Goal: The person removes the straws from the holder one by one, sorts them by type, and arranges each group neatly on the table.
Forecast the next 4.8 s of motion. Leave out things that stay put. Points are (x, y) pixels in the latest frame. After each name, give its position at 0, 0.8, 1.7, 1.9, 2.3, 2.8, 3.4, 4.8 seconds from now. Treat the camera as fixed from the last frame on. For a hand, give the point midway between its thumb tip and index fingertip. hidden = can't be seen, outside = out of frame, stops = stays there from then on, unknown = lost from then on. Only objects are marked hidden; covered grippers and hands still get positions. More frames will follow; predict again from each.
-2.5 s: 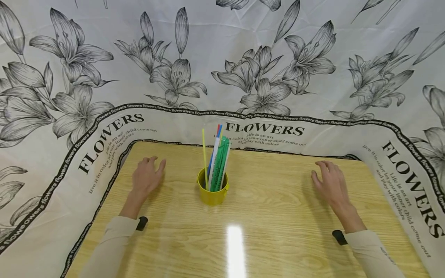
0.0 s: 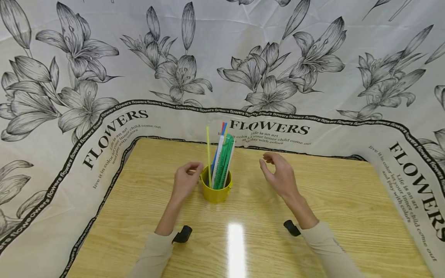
white paper-wrapped straw: (229, 164) (229, 164) (229, 165) (232, 165) (237, 162) (249, 157) (258, 165) (252, 195)
right hand: (268, 158) (248, 158) (237, 159) (239, 159) (247, 154) (263, 146) (270, 151) (259, 180)

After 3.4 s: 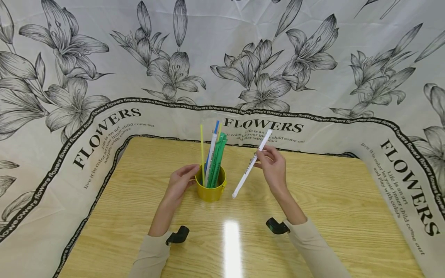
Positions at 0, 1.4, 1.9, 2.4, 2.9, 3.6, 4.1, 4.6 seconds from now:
white paper-wrapped straw: (252, 163) (246, 193) (242, 197) stops
right hand: (264, 150) (254, 178) (250, 182) (250, 179) (245, 169) (232, 156) (226, 156) (230, 155)

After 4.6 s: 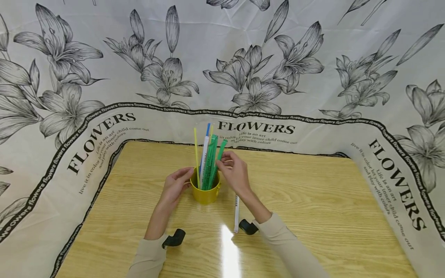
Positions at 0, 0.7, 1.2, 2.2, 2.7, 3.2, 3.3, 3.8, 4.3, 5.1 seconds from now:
green wrapped straw: (218, 164) (234, 158) (249, 165) (249, 191) (243, 198) (243, 199) stops
right hand: (225, 159) (247, 146) (262, 150) (258, 175) (251, 181) (249, 183) (249, 183) (250, 179) (246, 165) (226, 154)

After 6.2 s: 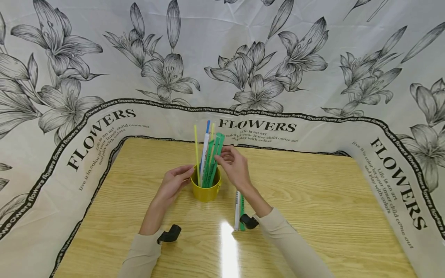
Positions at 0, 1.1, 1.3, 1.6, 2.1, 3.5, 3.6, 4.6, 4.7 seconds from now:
green wrapped straw: (216, 161) (242, 152) (247, 157) (251, 167) (254, 182) (249, 198) stops
right hand: (224, 154) (258, 137) (260, 141) (262, 150) (263, 163) (256, 181) (255, 181) (257, 172) (256, 168)

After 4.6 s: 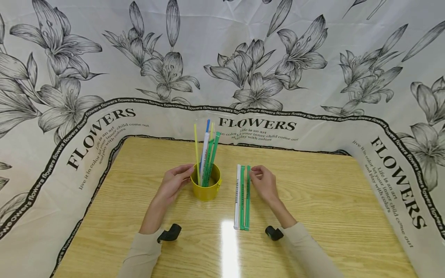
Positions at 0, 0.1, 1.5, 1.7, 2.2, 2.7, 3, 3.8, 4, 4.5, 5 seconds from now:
green wrapped straw: (213, 158) (213, 158) (213, 158) (213, 158) (213, 158) (222, 155) (228, 153) (244, 153) (245, 159) (253, 167) (255, 182)
right hand: (257, 170) (256, 167) (228, 152) (224, 153) (221, 155) (230, 150) (238, 146) (257, 141) (259, 145) (265, 154) (265, 166)

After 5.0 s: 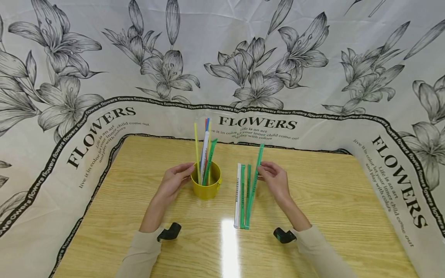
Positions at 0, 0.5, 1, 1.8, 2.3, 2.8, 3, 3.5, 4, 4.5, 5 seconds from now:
green wrapped straw: (255, 181) (257, 191) (255, 196) (250, 198) stops
right hand: (265, 165) (265, 175) (262, 179) (258, 183) (258, 179) (257, 168) (255, 165) (249, 158) (239, 153) (226, 152) (219, 152)

